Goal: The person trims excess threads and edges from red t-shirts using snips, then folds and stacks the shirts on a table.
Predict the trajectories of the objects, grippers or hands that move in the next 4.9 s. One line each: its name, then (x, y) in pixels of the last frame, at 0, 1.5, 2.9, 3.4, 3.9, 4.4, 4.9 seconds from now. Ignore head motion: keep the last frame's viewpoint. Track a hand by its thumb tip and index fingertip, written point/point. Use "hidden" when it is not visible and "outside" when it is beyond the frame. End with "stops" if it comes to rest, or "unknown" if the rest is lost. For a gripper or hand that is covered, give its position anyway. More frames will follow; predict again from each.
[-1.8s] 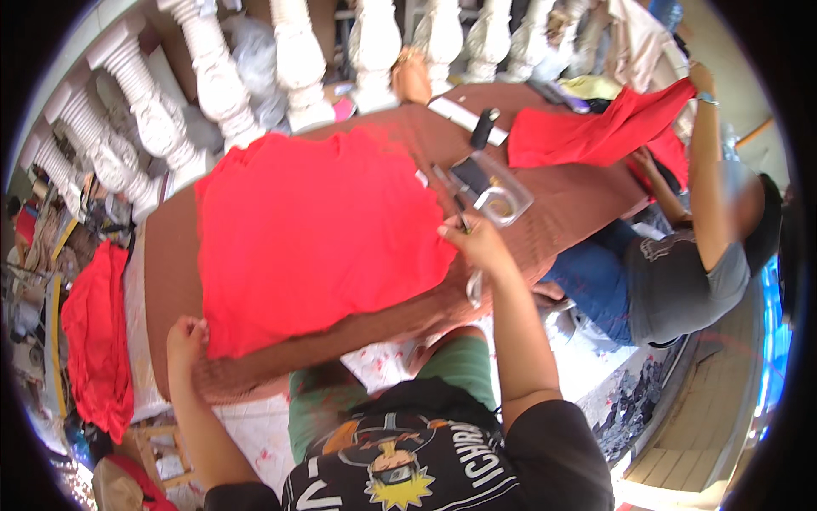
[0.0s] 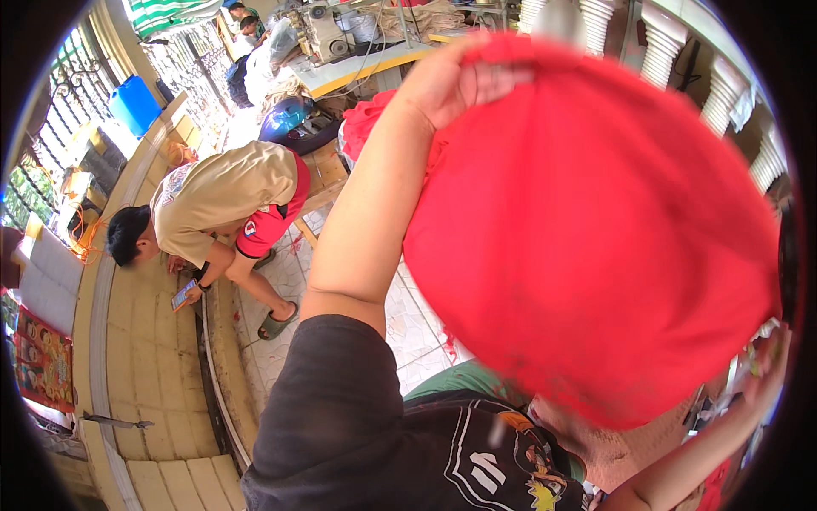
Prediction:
red t-shirt: (594, 230) (480, 146) stops
red t-shirt: hidden (641, 301) (688, 300) (700, 249) (678, 354) (660, 347) (646, 350)
thread snips with white strap: hidden (654, 424) (687, 425) (752, 395) (737, 422) (721, 447) (675, 464)
left hand: (489, 33)/(512, 42) (652, 312)/(658, 284) (724, 171)/(726, 175) (700, 39)/(709, 56) (662, 31)/(663, 44) (670, 325)/(675, 317) (623, 413)/(630, 408)

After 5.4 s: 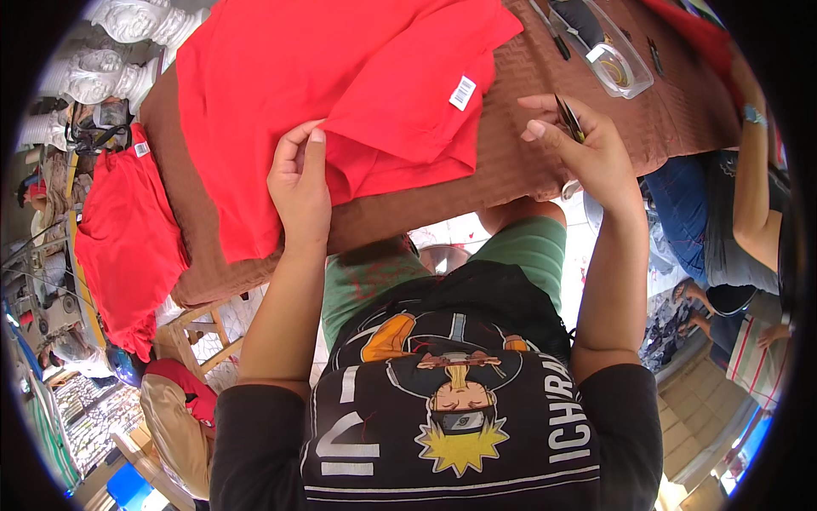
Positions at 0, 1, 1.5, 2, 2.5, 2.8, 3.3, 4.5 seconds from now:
red t-shirt: (338, 102) (358, 98) (351, 94) (400, 84) (362, 113) (363, 117) (293, 123) (178, 45)
thread snips with white strap: (571, 123) (592, 119) (618, 109) (671, 137) (688, 121) (678, 114) (722, 207) hidden
left hand: (315, 133)/(319, 124) (308, 54)/(316, 46) (395, 151)/(394, 85) (261, 232)/(227, 208) (238, 213)/(254, 206) (232, 204)/(252, 199) (116, 230)/(110, 226) (70, 223)/(62, 204)
right hand: (532, 129)/(526, 108) (562, 113)/(551, 120) (537, 69)/(538, 48) (653, 110)/(650, 110) (670, 89)/(663, 88) (654, 85)/(649, 88) (651, 169)/(616, 146) unknown

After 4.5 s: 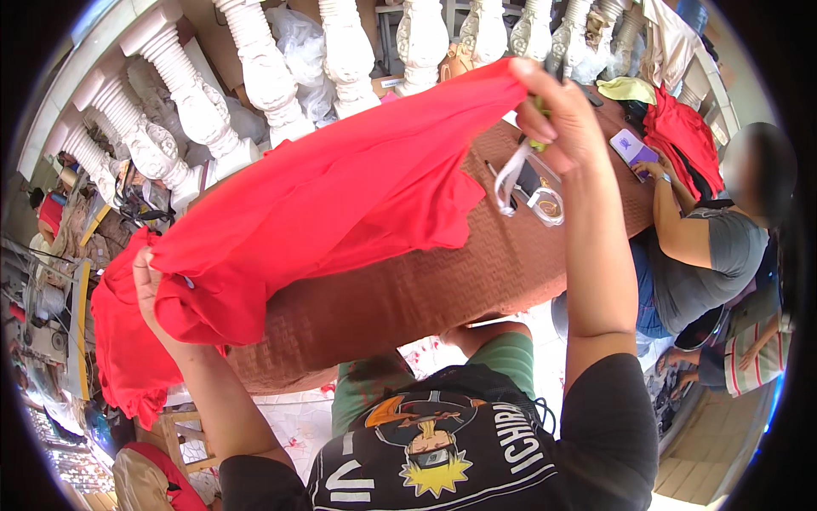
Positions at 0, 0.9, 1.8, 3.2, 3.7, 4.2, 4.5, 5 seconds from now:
red t-shirt: (338, 198) (369, 255) (368, 274) (383, 272) (371, 270) (355, 274) stops
thread snips with white strap: (544, 112) (480, 249) (499, 287) (496, 248) (467, 308) (489, 285) (499, 283) (460, 272)
left hand: (164, 262)/(159, 243) (275, 255)/(269, 235) (421, 318)/(420, 321) (410, 235)/(419, 234) (352, 203)/(372, 195) (225, 243)/(253, 229) (253, 236)/(277, 228) (294, 234)/(306, 214)
right hand: (515, 69)/(517, 87) (450, 273)/(439, 238) (473, 282)/(484, 278) (485, 231)/(461, 225) (437, 329)/(417, 281) (484, 294)/(484, 273) (485, 292)/(491, 277) (442, 277)/(440, 263)

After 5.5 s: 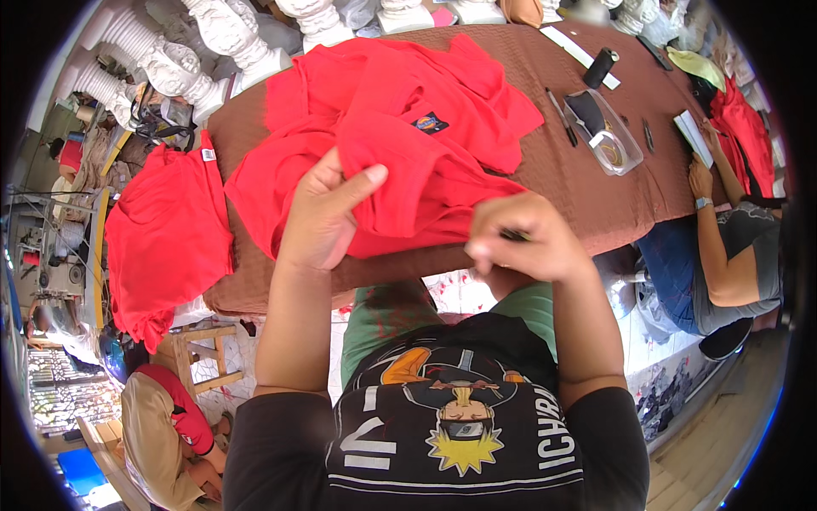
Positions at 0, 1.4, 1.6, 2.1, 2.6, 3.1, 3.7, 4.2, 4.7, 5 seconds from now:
red t-shirt: (377, 179) (423, 194) (423, 194) (423, 194) (430, 186) (430, 182) (429, 189) stops
thread snips with white strap: (513, 235) (657, 198) (667, 195) (570, 205) (608, 154) (633, 171) (540, 179) (545, 184) (548, 192) (531, 215)
left hand: (376, 166)/(383, 137) (422, 351)/(430, 279) outside/(589, 494) outside/(537, 475) (399, 184)/(389, 179) (431, 199)/(425, 172) (439, 182)/(444, 180) (446, 200)/(453, 199) (462, 219)/(463, 203) (463, 227)/(466, 207)
right hand: (473, 245)/(482, 247) (650, 180)/(638, 184) (647, 177)/(637, 179) (540, 205)/(545, 185) (570, 147)/(572, 138) (608, 178)/(606, 158) (499, 179)/(495, 176) (510, 179)/(503, 180) (514, 194)/(521, 173) (518, 223)/(524, 195)

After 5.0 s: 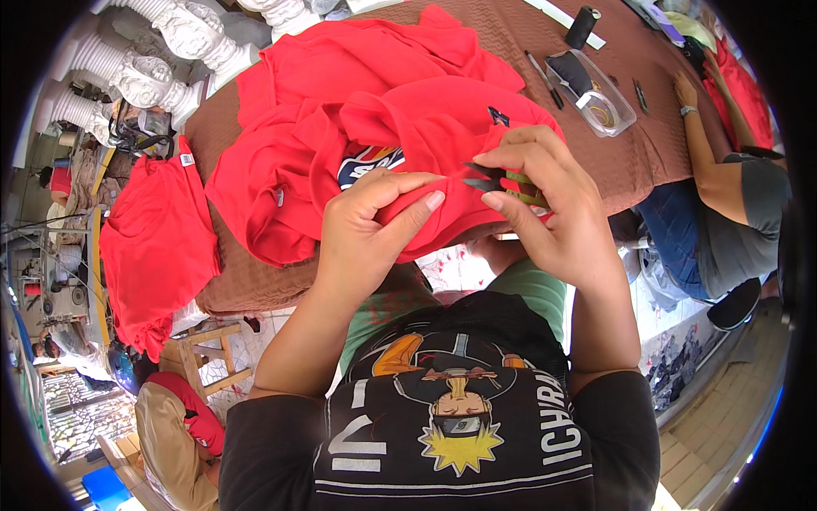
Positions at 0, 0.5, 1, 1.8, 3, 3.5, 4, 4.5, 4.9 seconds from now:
red t-shirt: (396, 166) (398, 165) (389, 176) (391, 176) (388, 188) (394, 183) (383, 190) (385, 192) (385, 183)
thread snips with white strap: (504, 184) (499, 191) (568, 135) (605, 125) (555, 164) (507, 177) (529, 176) (519, 193) (478, 211)
left hand: (432, 204)/(434, 181) (437, 208)/(439, 184) (387, 216)/(392, 199) (385, 236)/(395, 229) (368, 305)/(364, 294) (436, 238)/(433, 227) (371, 281)/(367, 270) (350, 298)/(354, 288) (418, 207)/(420, 192)
right hand: (492, 194)/(493, 162) (491, 197)/(491, 174) (544, 147)/(550, 116) (578, 116)/(576, 101) (524, 152)/(525, 134) (487, 174)/(486, 154) (495, 170)/(494, 153) (485, 194)/(483, 173) (464, 226)/(468, 189)

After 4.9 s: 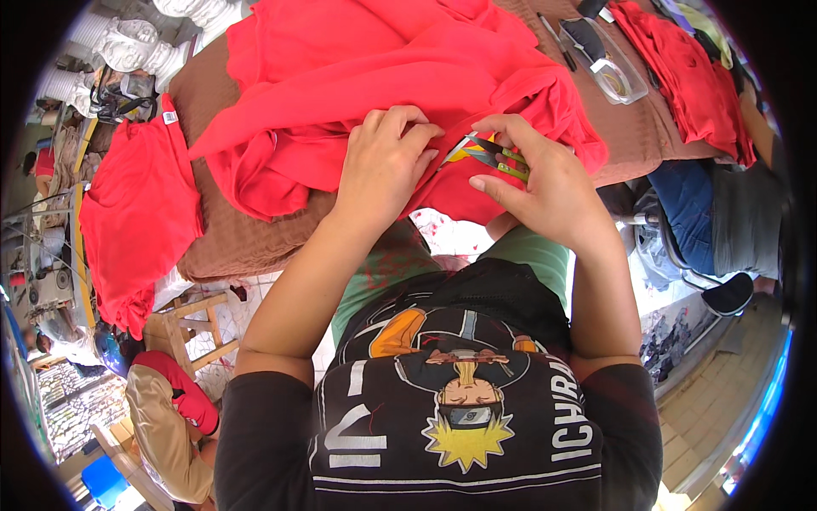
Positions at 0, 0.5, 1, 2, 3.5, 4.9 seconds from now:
red t-shirt: (396, 125) (400, 112) (402, 115) (396, 117) (398, 122) (460, 84)
thread snips with white strap: (500, 158) (491, 168) (474, 167) (517, 124) (509, 154) (651, 105)
left hand: (430, 154)/(433, 137) (421, 141)/(419, 135) (419, 148)/(422, 140) (420, 139)/(421, 108) (426, 159)/(437, 154) (439, 39)/(455, 46)
right hand: (485, 174)/(490, 135) (485, 184)/(482, 150) (468, 179)/(468, 149) (473, 122)/(475, 105) (492, 165)/(480, 146) (632, 88)/(627, 71)

